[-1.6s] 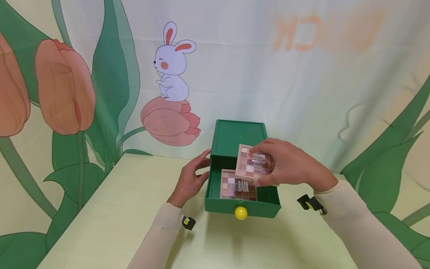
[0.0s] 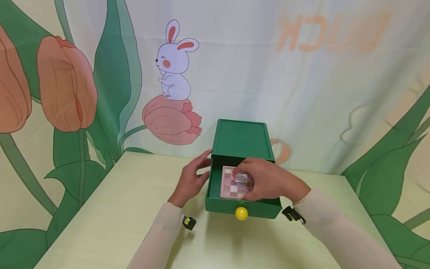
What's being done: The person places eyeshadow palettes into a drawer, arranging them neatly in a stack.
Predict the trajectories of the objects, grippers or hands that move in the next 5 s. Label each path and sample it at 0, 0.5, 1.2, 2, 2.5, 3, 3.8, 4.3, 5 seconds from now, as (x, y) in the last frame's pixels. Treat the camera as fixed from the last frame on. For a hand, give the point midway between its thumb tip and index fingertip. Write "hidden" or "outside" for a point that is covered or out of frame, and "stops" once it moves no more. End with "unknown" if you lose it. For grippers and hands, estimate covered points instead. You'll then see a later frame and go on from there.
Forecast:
pink eyeshadow palette: (239, 183) (239, 185) (240, 184) (242, 184) (242, 184) (242, 181) (242, 167) (241, 162) hidden
green drawer with yellow knob: (243, 191) (243, 191) (243, 191) (244, 190) (244, 190) (244, 188) (245, 174) (244, 171) (243, 167)
right hand: (235, 183) (236, 185) (240, 174) (240, 208) (241, 208) (242, 205) (243, 185) (242, 179) (241, 170)

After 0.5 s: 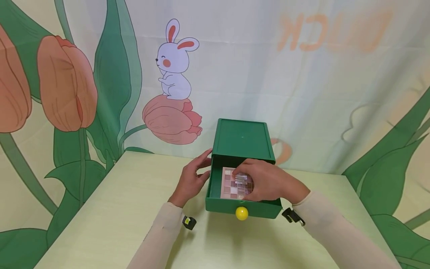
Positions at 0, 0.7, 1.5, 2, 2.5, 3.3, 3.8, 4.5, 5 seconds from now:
pink eyeshadow palette: (239, 185) (240, 184) (242, 184) (242, 183) (242, 181) (242, 167) (242, 162) hidden hidden
green drawer with yellow knob: (243, 191) (243, 191) (244, 190) (244, 190) (245, 188) (245, 173) (244, 170) (244, 167) (243, 165)
right hand: (236, 185) (240, 174) (240, 208) (241, 208) (242, 205) (243, 185) (242, 179) (241, 170) (241, 167)

